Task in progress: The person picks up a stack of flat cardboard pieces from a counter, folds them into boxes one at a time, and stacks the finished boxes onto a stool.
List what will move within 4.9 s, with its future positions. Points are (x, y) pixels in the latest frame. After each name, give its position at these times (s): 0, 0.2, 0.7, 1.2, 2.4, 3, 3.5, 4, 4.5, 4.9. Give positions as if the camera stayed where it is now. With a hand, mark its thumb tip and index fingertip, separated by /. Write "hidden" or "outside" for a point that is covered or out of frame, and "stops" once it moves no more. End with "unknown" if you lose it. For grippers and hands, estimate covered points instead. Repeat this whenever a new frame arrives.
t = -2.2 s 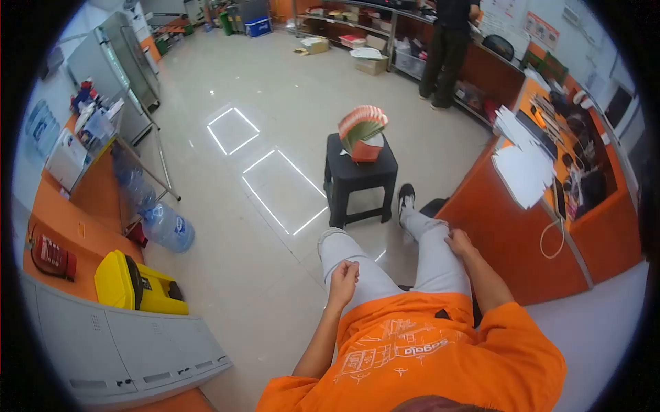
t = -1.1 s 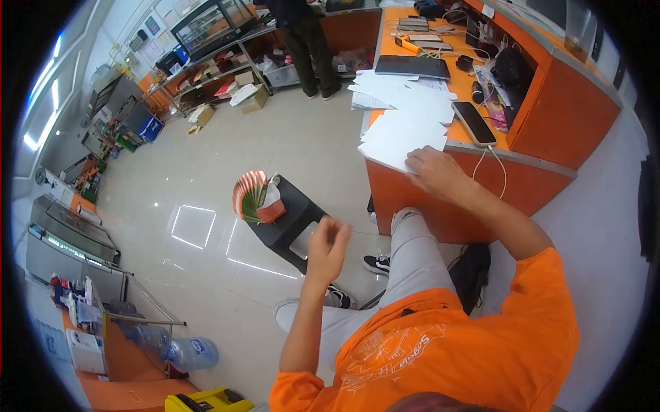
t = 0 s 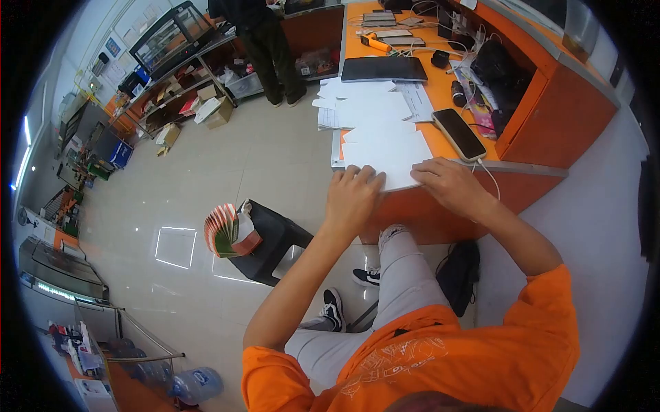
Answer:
stack of flat cardboard box blanks: (386, 157) (387, 153) (388, 153) (389, 154) (416, 38) (344, 193) (400, 98) (407, 67) (385, 62) (388, 147)
left hand: (378, 192)/(378, 176) (390, 189)/(382, 168) (390, 191)/(380, 170) (390, 193)/(378, 172) (366, 178)/(347, 151) (297, 198)/(305, 182) (371, 95)/(364, 85) (374, 77)/(372, 80) (350, 56)/(348, 55) (359, 164)/(338, 144)
right hand: (426, 183)/(417, 173) (429, 183)/(422, 170) (426, 185)/(420, 169) (427, 185)/(421, 167) (478, 30)/(473, 27) (439, 250)/(435, 248) (429, 97)/(429, 108) (429, 82)/(433, 89) (423, 65)/(424, 71) (400, 94)/(408, 111)

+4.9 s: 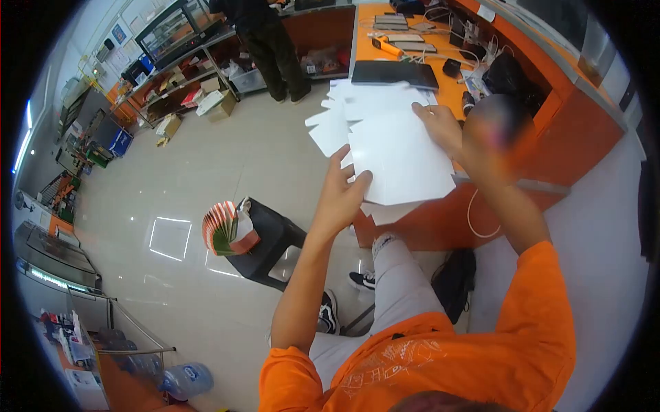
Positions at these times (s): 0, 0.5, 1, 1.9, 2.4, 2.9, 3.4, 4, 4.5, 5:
stack of flat cardboard box blanks: (399, 157) (394, 170) (435, 59) (384, 157) (388, 146) (386, 143) (385, 139) (392, 143) (392, 156) (394, 150)
white die-cut cardboard blank: (388, 211) (388, 211) (393, 178) (400, 196) stops
left hand: (371, 174)/(350, 150) (372, 181)/(357, 166) (375, 175)/(373, 167) (392, 187)/(388, 180) (402, 182)/(381, 171) (407, 162)/(388, 165) (398, 157)/(392, 139) (408, 157)/(402, 142) (407, 187)/(411, 179) (409, 185)/(413, 176)
right hand: (415, 103)/(420, 120) (423, 204)/(418, 183) (480, 56)/(468, 60) (416, 181)/(412, 177) (407, 175)/(409, 171) (409, 160)/(412, 159) (406, 155)/(404, 147) (427, 150)/(423, 148) (446, 181)/(445, 172) (447, 178)/(438, 167)

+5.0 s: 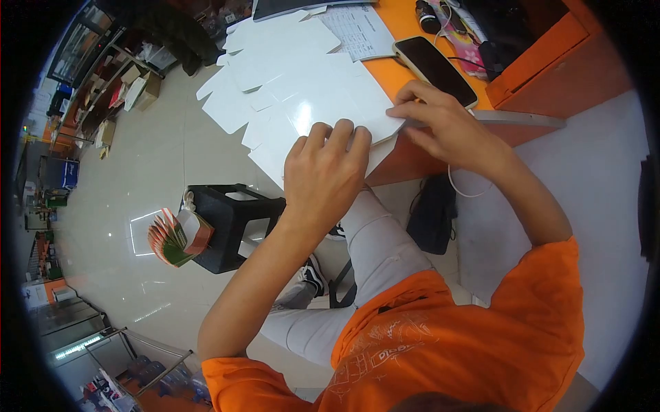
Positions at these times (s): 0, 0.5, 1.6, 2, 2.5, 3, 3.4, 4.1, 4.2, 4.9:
stack of flat cardboard box blanks: (320, 103) (322, 90) (292, 81) (299, 88) (342, 91) (291, 107) (285, 121) (270, 111) (270, 107) (267, 127)
left hand: (354, 152)/(357, 139) (379, 118)/(351, 119) (356, 89)/(328, 67) (338, 145)/(326, 135) (260, 132)/(283, 96) (326, 166)/(317, 162) (332, 167)/(320, 159) (348, 149)/(314, 136) (349, 138)/(314, 130) (343, 102)/(322, 92)
right hand: (412, 129)/(396, 114) (404, 113)/(398, 110) (375, 119)/(367, 82) (371, 141)/(361, 113) (447, 114)/(449, 95) (383, 165)/(385, 151) (381, 161)/(381, 155) (380, 145)/(384, 135) (381, 145)/(385, 136) (376, 114)/(380, 114)

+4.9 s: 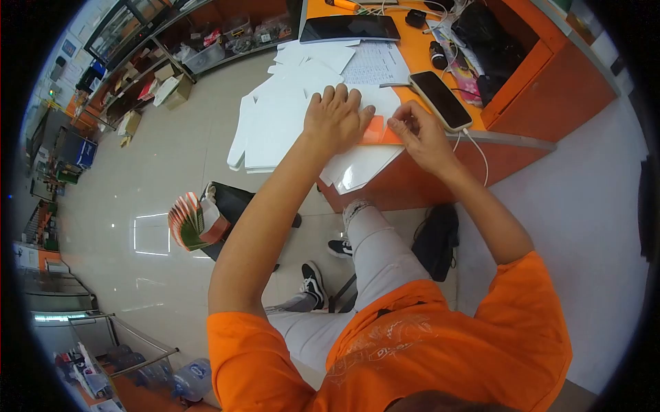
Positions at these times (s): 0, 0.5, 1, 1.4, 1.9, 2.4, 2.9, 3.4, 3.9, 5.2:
stack of flat cardboard box blanks: (309, 124) (314, 114) (332, 113) (322, 114) (315, 123) (316, 115) (321, 112) (321, 123) (319, 116) (330, 130)
left hand: (368, 113)/(353, 106) (371, 115)/(356, 112) (348, 181)/(335, 146) (343, 171)/(337, 148) (316, 159)/(312, 152) (330, 160)/(324, 153) (322, 161)/(321, 150) (319, 154)/(316, 149) (321, 143)/(322, 135) (348, 163)/(347, 152)
right hand: (391, 122)/(394, 124) (394, 131)/(400, 129) (395, 141)/(394, 135) (367, 155)/(370, 144) (368, 142)/(371, 136) (354, 144)/(365, 136) (352, 144)/(358, 141) (353, 156)/(358, 148) (356, 155)/(360, 144) (369, 113)/(373, 102)

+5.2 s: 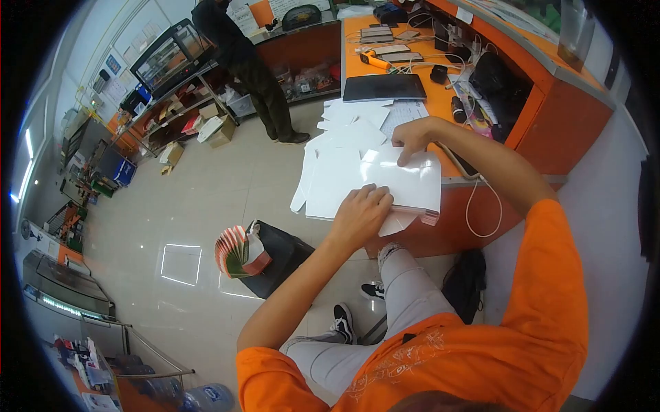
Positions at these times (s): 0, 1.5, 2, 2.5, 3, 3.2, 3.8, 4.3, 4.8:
left hand: (385, 207)/(385, 198) (385, 152)/(386, 135) (386, 158)/(384, 155) (385, 163)/(386, 158) (395, 167)/(392, 156) (396, 166)/(392, 153) (391, 158)/(389, 150) (375, 170)/(367, 146) (365, 161)/(366, 147)
right hand: (402, 166)/(406, 156) (407, 150)/(399, 138) (409, 153)/(407, 154) (410, 159)/(404, 148) (405, 180)/(396, 151) (411, 178)/(400, 151) (425, 163)/(427, 153) stops

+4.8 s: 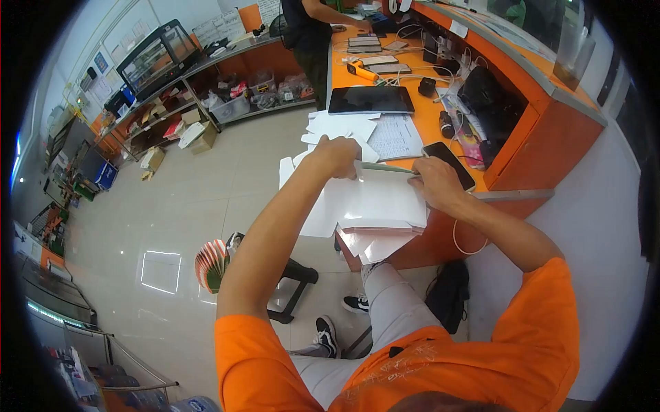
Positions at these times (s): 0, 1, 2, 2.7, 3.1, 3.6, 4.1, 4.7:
stack of flat cardboard box blanks: (359, 201) (360, 198) (356, 186) (359, 182) (358, 181) (347, 186) stops
creased cardboard box blank: hidden hidden hidden hidden (393, 197) (344, 101) (277, 280) (292, 333)
left hand: (352, 178)/(353, 163) (349, 182)/(354, 175) (394, 222)/(391, 210) (392, 200)/(387, 198) (387, 195)/(382, 194) (312, 120)/(311, 113) (295, 327)/(301, 319) (254, 362)/(244, 350)
right hand: (415, 178)/(418, 172) (414, 180)/(415, 171) (414, 170)/(416, 158) (427, 207)/(431, 198) (424, 215)/(430, 200) (423, 212)/(429, 186) (391, 232)/(322, 240) (351, 316)/(344, 302)

